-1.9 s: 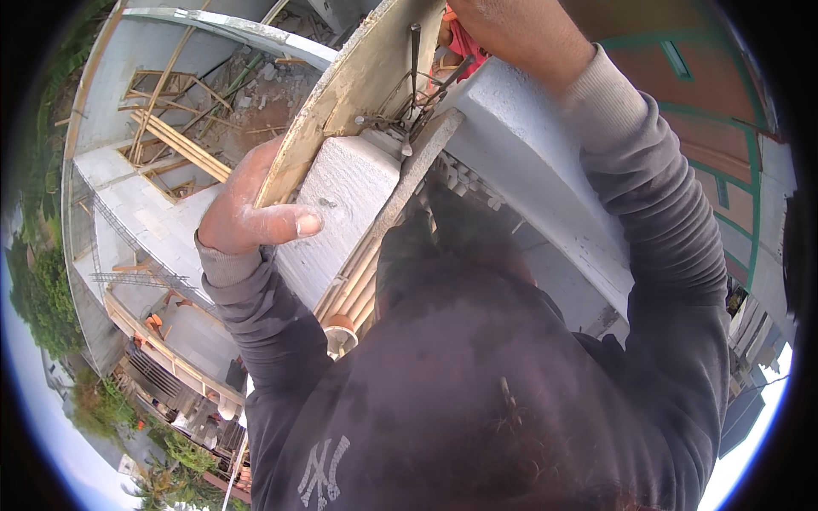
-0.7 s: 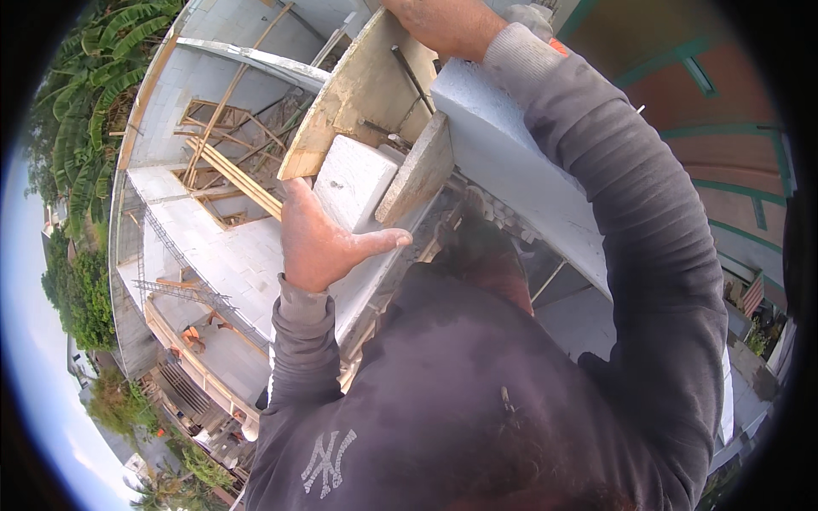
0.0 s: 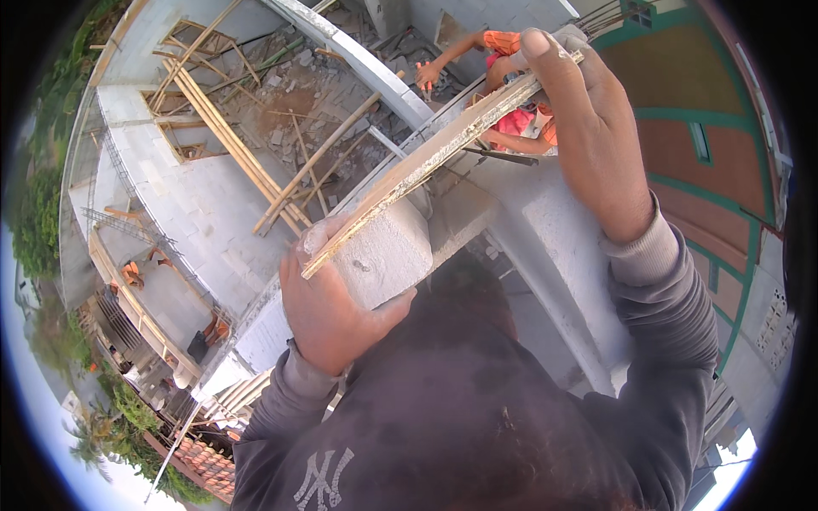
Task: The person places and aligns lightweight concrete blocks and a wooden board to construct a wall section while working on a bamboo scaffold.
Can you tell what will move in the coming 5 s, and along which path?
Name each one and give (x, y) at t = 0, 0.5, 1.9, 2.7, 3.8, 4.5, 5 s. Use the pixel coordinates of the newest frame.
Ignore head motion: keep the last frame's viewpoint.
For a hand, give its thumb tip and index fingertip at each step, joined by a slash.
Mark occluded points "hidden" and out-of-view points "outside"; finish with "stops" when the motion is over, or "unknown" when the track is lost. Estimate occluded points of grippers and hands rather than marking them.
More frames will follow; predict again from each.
plywood board: (435, 149) (439, 152) (437, 156) (424, 172) (361, 190) (363, 198) (365, 187)
left hand: (396, 291)/(346, 223) (402, 298)/(346, 220) (394, 294)/(351, 221) (414, 293)/(359, 225) (407, 276)/(366, 223) (317, 284)/(303, 217) (404, 138)/(405, 133)
right hand: (532, 44)/(513, 73) (540, 51)/(512, 65) (554, 82)/(539, 43) (602, 48)/(559, 63) (394, 249)/(390, 197) (415, 248)/(392, 200) (413, 248)/(401, 203)

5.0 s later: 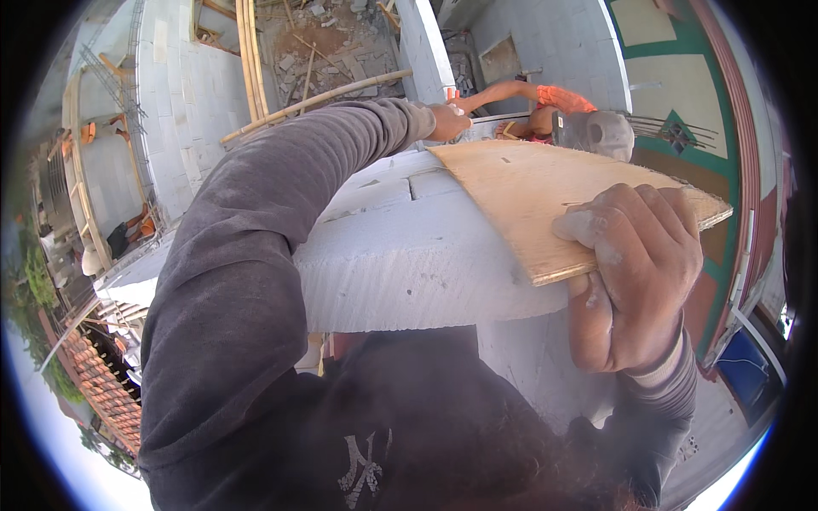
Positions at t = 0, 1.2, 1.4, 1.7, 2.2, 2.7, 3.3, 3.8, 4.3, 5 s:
plywood board: (556, 192) (615, 178) (615, 182) (594, 163) (575, 149) (635, 172) (533, 124) (533, 126) (541, 147) (574, 153)
left hand: (461, 132)/(462, 127) (416, 162)/(439, 155) (442, 286)/(458, 204) (447, 301)/(459, 206) (434, 276)/(427, 188) (437, 272)/(426, 181) (442, 272)/(402, 179) (443, 271)/(408, 180) (449, 270)/(435, 180) (468, 265)/(455, 175)
right hand: (585, 283)/(590, 233) (528, 263)/(548, 228) (517, 261)/(534, 217) (490, 252)/(500, 218) (461, 227)/(476, 194) (646, 319)/(662, 279) (589, 393)/(601, 344) (590, 392)/(598, 340) (587, 391)/(602, 332) (596, 377)/(601, 338)

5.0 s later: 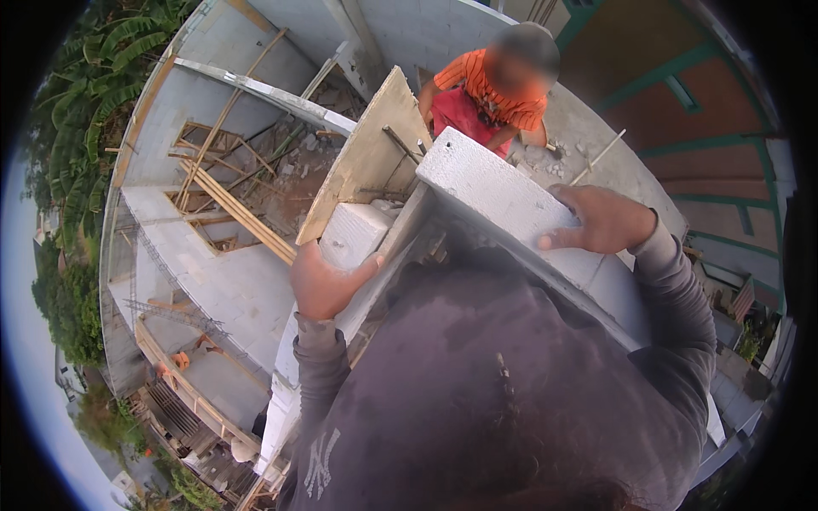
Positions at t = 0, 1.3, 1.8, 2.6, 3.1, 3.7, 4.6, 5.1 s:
plywood board: (371, 153) (362, 159) (363, 157) (364, 160) (366, 157) (365, 175) (370, 168) (374, 170)
left hand: (374, 258)/(331, 225) (378, 251)/(332, 208) (378, 251)/(332, 213) (380, 252)/(333, 213) (376, 254)/(333, 224) (331, 264)/(311, 247) (318, 247)/(321, 238) (327, 238)/(331, 227)
right hand: (541, 245)/(556, 213) (486, 153)/(506, 157) (486, 154)/(500, 157) (486, 153)/(503, 152) (483, 160)/(499, 166) (520, 203)/(499, 175) (511, 160)/(502, 160) (485, 126)/(478, 134)

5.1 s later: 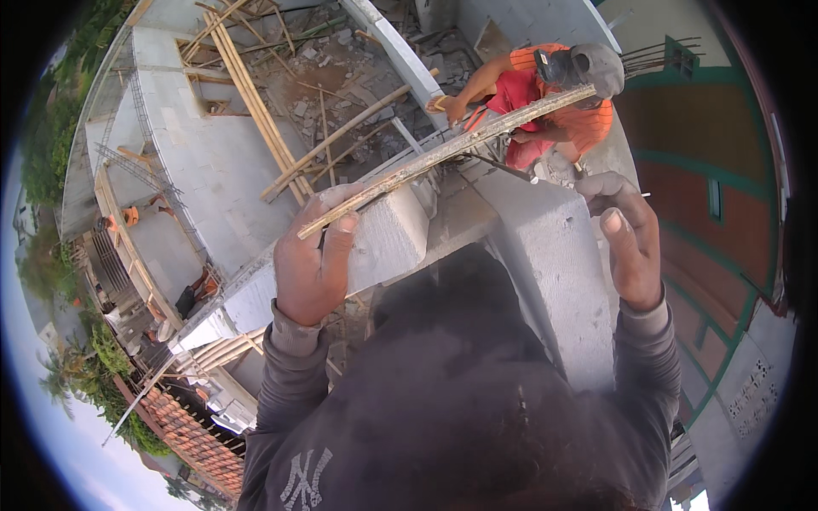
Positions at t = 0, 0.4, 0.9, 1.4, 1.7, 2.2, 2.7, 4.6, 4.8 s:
plywood board: (441, 153) (442, 152) (430, 149) (444, 145) (443, 143) (448, 146) (445, 133) (402, 45) (399, 52)
left hand: (345, 215)/(353, 196) (359, 210)/(363, 192) (376, 200)/(370, 180) (385, 185)/(383, 164) (384, 183)/(383, 169) (384, 185)/(385, 166) (364, 179)/(362, 155) (309, 148)/(296, 129) (305, 136)/(306, 123)
right hand: (608, 211)/(583, 193) (631, 259)/(603, 235) (589, 292)/(612, 231) (584, 233)/(610, 191) (583, 231)/(611, 187) (574, 242)/(611, 197) (544, 262)/(592, 214) (613, 438)/(619, 439) (607, 442)/(613, 442)

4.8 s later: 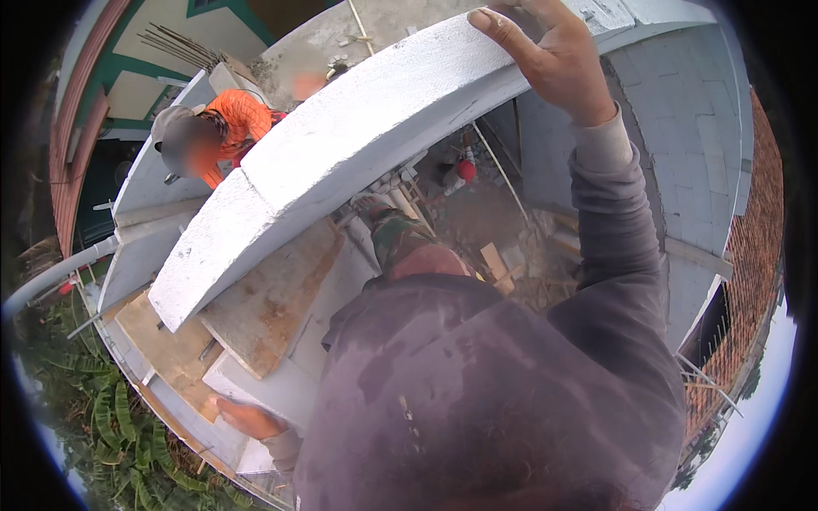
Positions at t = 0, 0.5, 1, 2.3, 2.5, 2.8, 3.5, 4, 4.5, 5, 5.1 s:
plywood board: (173, 347) (174, 353) (177, 348) (172, 348) (171, 349) (171, 349) (175, 353) (179, 343) (190, 343) (198, 338) (197, 340)
left hand: (215, 398)/(224, 388) (221, 400)/(227, 388) (223, 397)/(241, 386) (215, 396)/(230, 385) (217, 398)/(229, 384) (217, 398)/(230, 384) (217, 399)/(236, 388) (221, 398)/(244, 390) (229, 402)/(251, 393) (234, 402)/(257, 399) (234, 403)/(257, 401)
right hand: (484, 18)/outside outside (566, 17)/(548, 10) outside (490, 2)/outside outside outside outside (349, 78)/(341, 49) (306, 185)/(299, 144) (305, 186)/(301, 145)

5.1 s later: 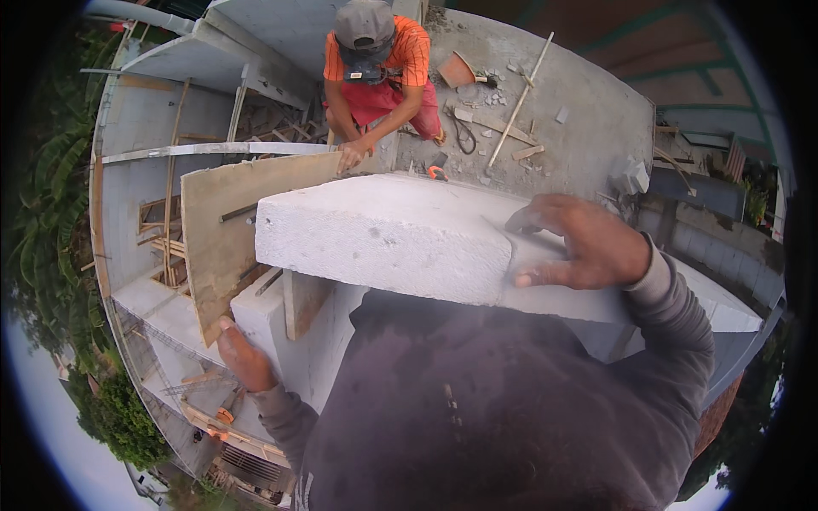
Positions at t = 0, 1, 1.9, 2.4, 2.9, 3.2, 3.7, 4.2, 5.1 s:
plywood board: (225, 230) (225, 235) (219, 233) (191, 200) (197, 234) (198, 233) (206, 236) (208, 247) (220, 247)
left hand: (226, 324)/(242, 328) (216, 314)/(226, 310) (211, 315)/(221, 308) (208, 319)/(200, 308) (199, 313)/(211, 304) (199, 313)/(213, 305) (215, 316)/(222, 313) (227, 329)/(230, 327) (236, 328)/(233, 314)

